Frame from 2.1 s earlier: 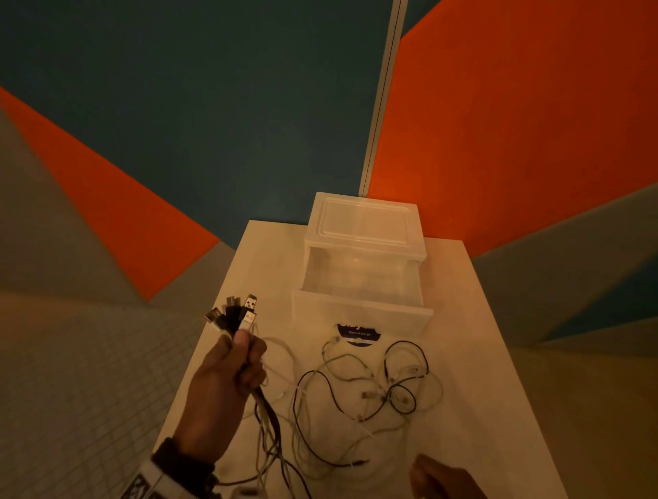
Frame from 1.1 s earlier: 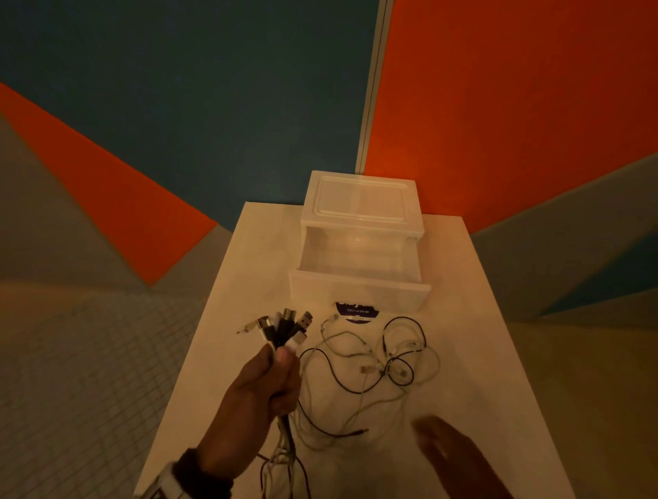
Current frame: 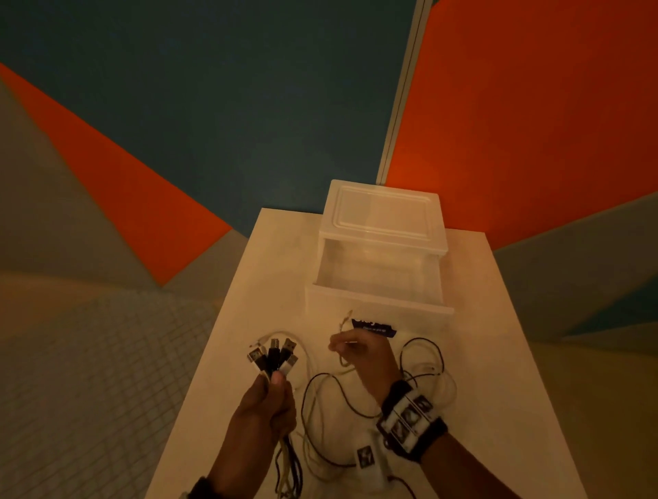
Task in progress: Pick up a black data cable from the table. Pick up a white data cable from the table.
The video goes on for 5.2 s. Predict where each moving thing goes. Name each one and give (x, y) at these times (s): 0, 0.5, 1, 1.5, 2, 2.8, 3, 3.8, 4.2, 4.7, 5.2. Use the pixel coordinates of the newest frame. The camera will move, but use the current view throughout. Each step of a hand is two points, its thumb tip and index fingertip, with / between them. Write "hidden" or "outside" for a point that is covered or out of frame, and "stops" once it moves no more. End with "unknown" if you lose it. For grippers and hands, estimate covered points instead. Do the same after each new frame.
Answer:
bundle of black and white cables: (278, 401) (334, 384) (311, 378) (284, 368) (269, 364) (307, 376) (289, 371) (293, 367) (271, 359) (246, 358) (254, 342)
grayish white data cable: (342, 348) (347, 388) (344, 403) (333, 398) (336, 382) (335, 386) (322, 368) (342, 374) (331, 370) (321, 372) (332, 372)
thin black cable: (365, 415) (365, 415) (365, 415) (365, 415) (365, 415) (415, 392) (391, 408) (448, 406) stops
left hand: (281, 375)/(290, 375) (340, 365)/(349, 361) (309, 352)/(318, 368) (279, 332)/(287, 342) (260, 325)/(271, 339) (309, 346)/(324, 342) (285, 333)/(303, 333) (286, 324)/(310, 332) (262, 315)/(285, 318) (229, 315)/(241, 324) (228, 303)/(247, 323)
right hand: (342, 351)/(336, 347) (354, 386)/(338, 374) (357, 403)/(346, 395) (362, 419)/(354, 410) (391, 402)/(382, 416) (362, 412)/(360, 413) (395, 400)/(382, 421) (381, 424)/(366, 361) (414, 401)/(406, 400) (440, 397)/(441, 402) (383, 419)/(354, 374)

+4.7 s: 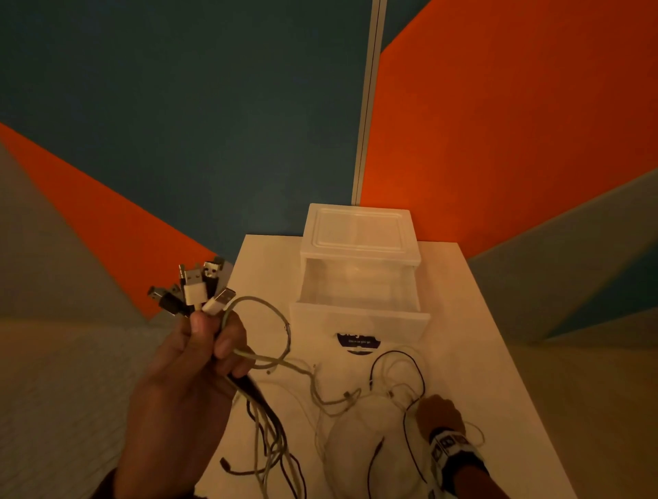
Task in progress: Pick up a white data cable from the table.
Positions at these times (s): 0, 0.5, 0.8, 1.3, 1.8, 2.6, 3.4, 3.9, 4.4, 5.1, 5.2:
bundle of black and white cables: (221, 355) (227, 340) (231, 344) (311, 379) (321, 383) (285, 375) (279, 383) (247, 401) (290, 446) (274, 439) (274, 434)
grayish white data cable: (288, 364) (297, 363) (290, 376) (332, 385) (341, 365) (316, 352) (320, 364) hidden hidden hidden hidden
white data cable: hidden hidden hidden hidden hidden hidden hidden (369, 433) (369, 433) (369, 433) (350, 401)
left hand: (204, 318)/(216, 328) (203, 308)/(221, 326) (220, 310)/(232, 310) (325, 358)/(333, 359) (333, 363)/(340, 356) (292, 348)/(301, 350) (294, 361)/(301, 369) (256, 372)/(271, 379) (303, 417)/(306, 420) (276, 409)/(287, 415) (278, 403)/(289, 408)
right hand: (423, 401)/(426, 407) (365, 424)/(337, 383) (343, 406)/(342, 407) (349, 385)/(340, 395) (347, 388)/(340, 364) (363, 394)/(359, 406) (322, 376)/(316, 379) unknown

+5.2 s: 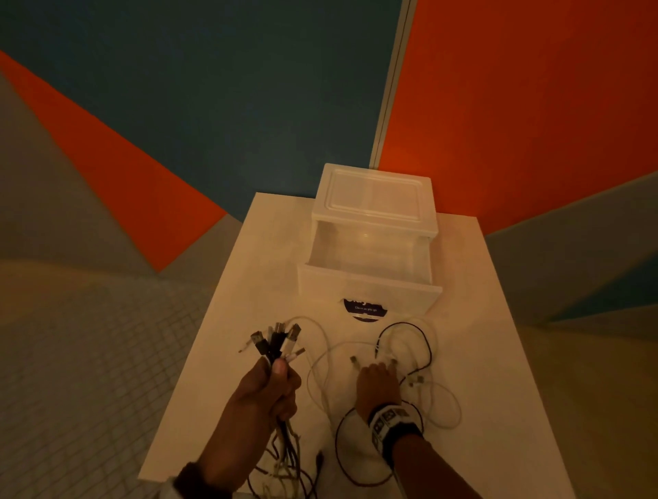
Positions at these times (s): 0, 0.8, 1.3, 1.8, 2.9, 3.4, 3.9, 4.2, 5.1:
bundle of black and white cables: (278, 391) (317, 353) (288, 339) (218, 303) (237, 297) (227, 323) (246, 393) (239, 397) (264, 372)
white data cable: (364, 368) (362, 292) (372, 303) (346, 310) (301, 328) hidden hidden hidden hidden
left hand: (283, 362)/(293, 367) (317, 328)/(330, 334) (285, 309)/(293, 328) (198, 263)/(213, 276) (220, 250)/(240, 274) (226, 274)/(241, 298) (244, 362)/(250, 372) (239, 366)/(244, 371) (263, 342)/(268, 355)
right hand: (364, 387)/(368, 380) (322, 347)/(326, 355) (344, 371)/(338, 391) (369, 378)/(367, 392) (323, 368)/(331, 303) unknown

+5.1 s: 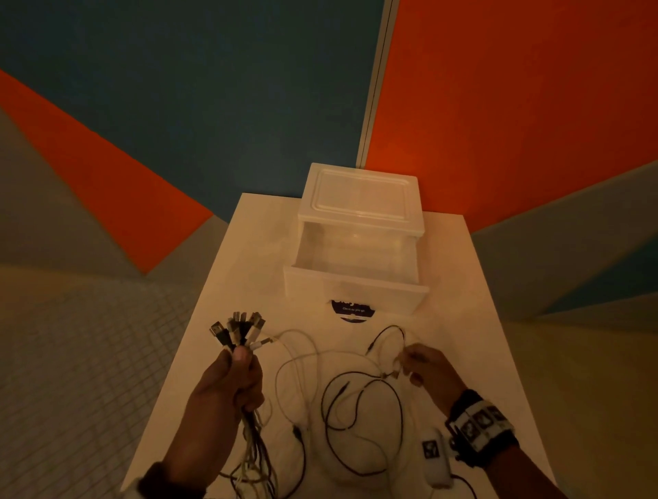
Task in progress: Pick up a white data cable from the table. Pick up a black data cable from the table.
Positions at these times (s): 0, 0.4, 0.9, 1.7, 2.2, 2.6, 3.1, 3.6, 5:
bundle of black and white cables: (245, 381) (283, 367) (310, 364) (246, 341) (206, 332) (293, 344) (234, 330) (228, 333) (270, 376)
white data cable: (401, 365) (379, 353) (331, 330) (325, 364) (311, 300) (320, 347) (314, 346) (302, 392) (320, 408)
left hand: (244, 350)/(249, 363) (286, 343)/(296, 348) (310, 332)/(328, 337) (235, 304)/(243, 322) (205, 293)/(209, 296) (295, 310)/(324, 325) (227, 290)/(230, 307) (219, 290)/(233, 304) (276, 340)/(277, 359)
right hand: (403, 359)/(401, 363) (386, 342)/(380, 340) (330, 328)/(330, 342) (376, 367)/(378, 388) (404, 325)/(405, 346) (318, 359)/(317, 379) (366, 370)/(363, 378) (404, 305)/(384, 289) (410, 427)/(398, 380)

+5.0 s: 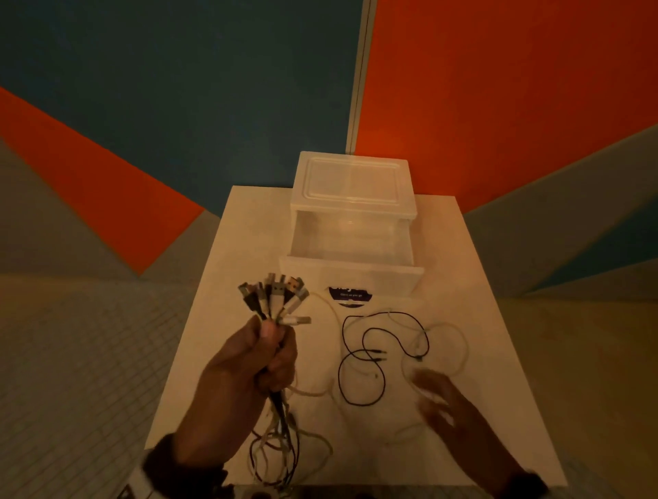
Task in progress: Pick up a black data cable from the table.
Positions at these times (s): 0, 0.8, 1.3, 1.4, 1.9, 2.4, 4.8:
bundle of black and white cables: (273, 360) (287, 374) (304, 387) (303, 385) (307, 376) (315, 361) hidden
white data cable: (461, 355) (438, 349) (446, 393) (446, 393) (466, 340) (388, 305) hidden
left hand: (277, 324)/(279, 343) (291, 344)/(286, 364) (315, 362)/(306, 376) (312, 358)/(306, 373) (310, 346)/(312, 361) (313, 329)/(329, 337) unknown
right hand: (413, 400)/(399, 358) (431, 348)/(423, 348) (440, 336)/(434, 321) (444, 344)/(440, 327) (461, 345)/(455, 348) (392, 332)/(386, 328) unknown

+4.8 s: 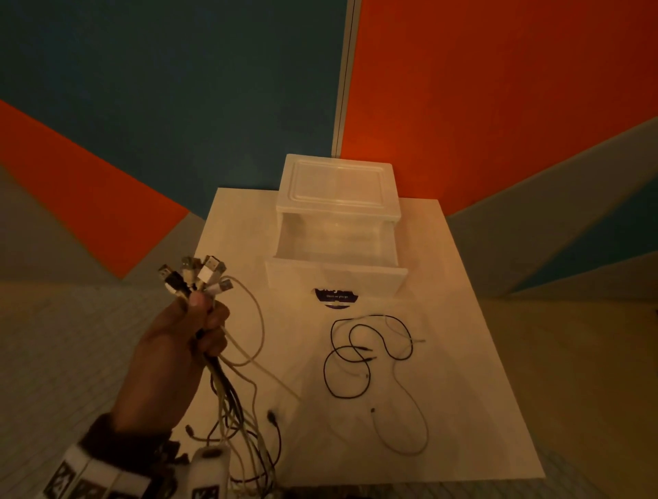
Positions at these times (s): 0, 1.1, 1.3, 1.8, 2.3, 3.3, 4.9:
bundle of black and white cables: hidden hidden (298, 384) (271, 404) (296, 382) (232, 367) (180, 357)
white data cable: (403, 389) (403, 389) (403, 389) (403, 389) (370, 368) (310, 397) (289, 342)

